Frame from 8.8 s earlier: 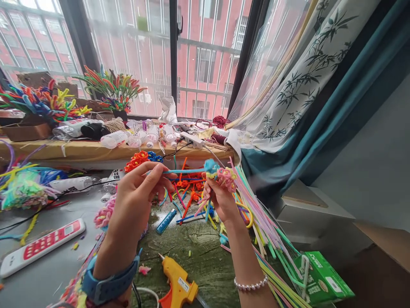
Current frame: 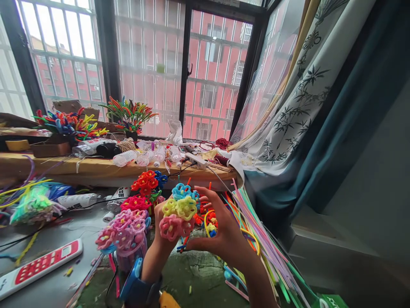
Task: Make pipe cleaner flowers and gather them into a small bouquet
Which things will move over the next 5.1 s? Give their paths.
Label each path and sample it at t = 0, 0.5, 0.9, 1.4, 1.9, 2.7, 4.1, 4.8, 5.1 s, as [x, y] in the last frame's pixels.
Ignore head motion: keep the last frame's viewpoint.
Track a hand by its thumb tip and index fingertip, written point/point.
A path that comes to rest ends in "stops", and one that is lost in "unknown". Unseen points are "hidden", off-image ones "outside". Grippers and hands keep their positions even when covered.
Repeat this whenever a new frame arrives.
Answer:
small pink, yellow and blue pipe cleaner bouquet: hidden [173, 208] [173, 204] [173, 201] [180, 212] [202, 195] [190, 195] [187, 194] [188, 193]
right hand: [185, 241]/[197, 191] [183, 226]/[190, 199] [192, 247]/[197, 204] [178, 234]/[187, 240] [187, 227]/[187, 237] [212, 203]/[209, 209] [213, 203]/[207, 201] [208, 204]/[202, 203] [207, 204]/[200, 203]

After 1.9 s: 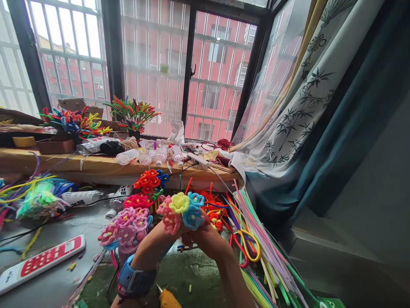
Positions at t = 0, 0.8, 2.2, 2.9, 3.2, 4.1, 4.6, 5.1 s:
small pink, yellow and blue pipe cleaner bouquet: [181, 211] [204, 195] [192, 195] [189, 193] [190, 192] [188, 195] [210, 198] [198, 217]
left hand: [202, 216]/[205, 216] [200, 256]/[209, 239] [198, 205]/[198, 209] [190, 198]/[189, 201] [190, 196]/[187, 200] [188, 196]/[186, 195] [191, 209]/[192, 198] [207, 221]/[181, 235]
right hand: [188, 226]/[189, 236] [213, 203]/[210, 209] [214, 203]/[208, 200] [209, 204]/[203, 203] [208, 204]/[202, 203] [205, 204]/[199, 206] [208, 205]/[200, 212] [194, 223]/[183, 225]

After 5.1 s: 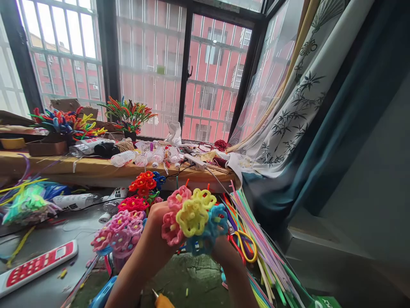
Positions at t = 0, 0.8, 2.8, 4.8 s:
small pink, yellow and blue pipe cleaner bouquet: [194, 219] [189, 198] [207, 193] [191, 202]
right hand: [190, 226]/[179, 228] [195, 211]/[192, 224] [196, 217]/[210, 227] [189, 217]/[193, 218]

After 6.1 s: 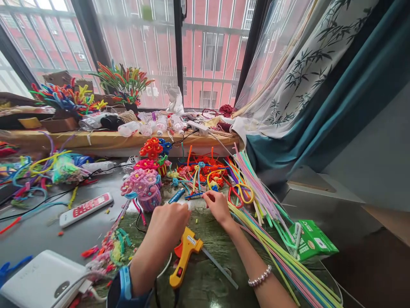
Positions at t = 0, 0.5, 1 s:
left hand: [187, 210]/[184, 219] [180, 266]/[179, 254] [180, 257]/[178, 245]

